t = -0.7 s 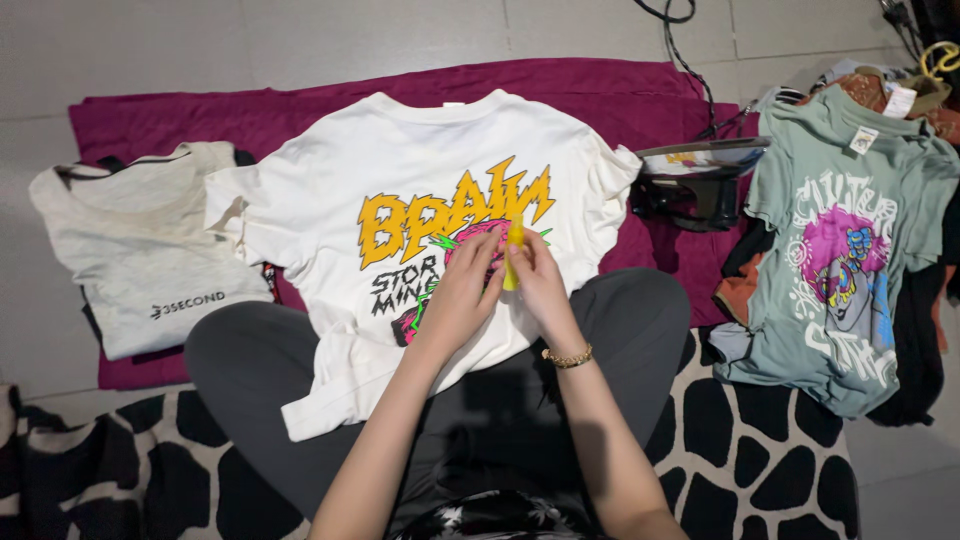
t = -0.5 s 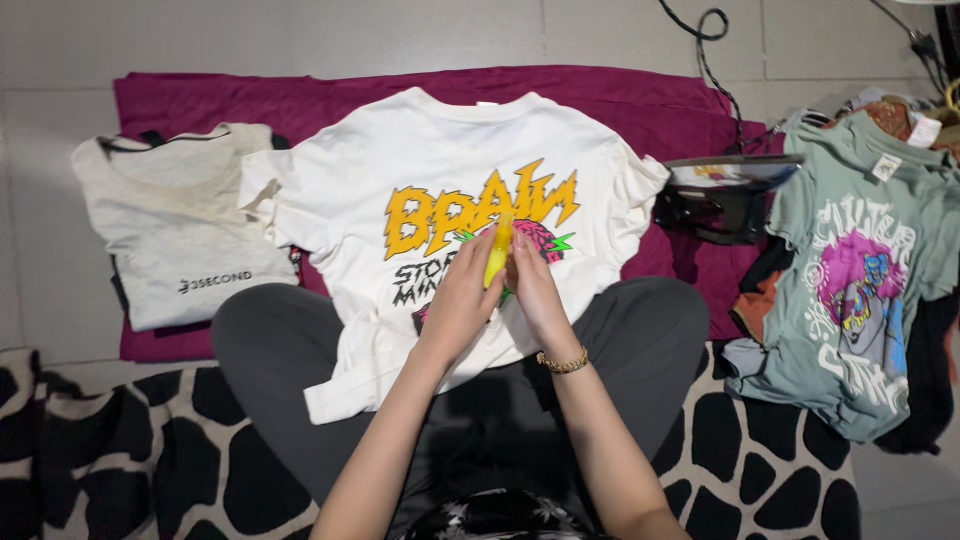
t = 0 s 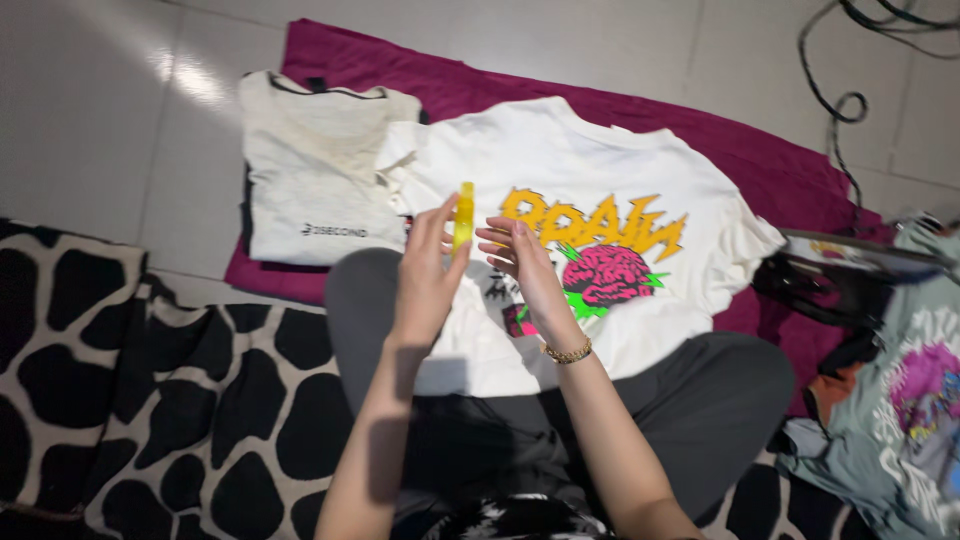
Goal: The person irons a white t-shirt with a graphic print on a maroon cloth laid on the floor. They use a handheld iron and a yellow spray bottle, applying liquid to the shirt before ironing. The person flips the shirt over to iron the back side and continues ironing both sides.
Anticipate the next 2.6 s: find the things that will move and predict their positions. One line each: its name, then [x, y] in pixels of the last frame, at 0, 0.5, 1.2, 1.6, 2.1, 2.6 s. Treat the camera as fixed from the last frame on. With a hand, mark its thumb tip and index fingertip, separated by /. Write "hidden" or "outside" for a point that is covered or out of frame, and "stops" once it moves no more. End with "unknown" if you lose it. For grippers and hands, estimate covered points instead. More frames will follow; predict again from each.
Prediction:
yellow spray bottle: [463, 219] [376, 207] [372, 192] stops
left hand: [468, 247]/[456, 196] [382, 226]/[366, 186] [454, 247]/[449, 216] [614, 290]/[617, 262] [763, 324]/[769, 308] [767, 304]/[770, 294]
right hand: [522, 225]/[491, 223] [460, 225]/[431, 242] [522, 245]/[509, 247] [663, 280]/[651, 275] [785, 323]/[785, 324] [755, 294]/[756, 296]

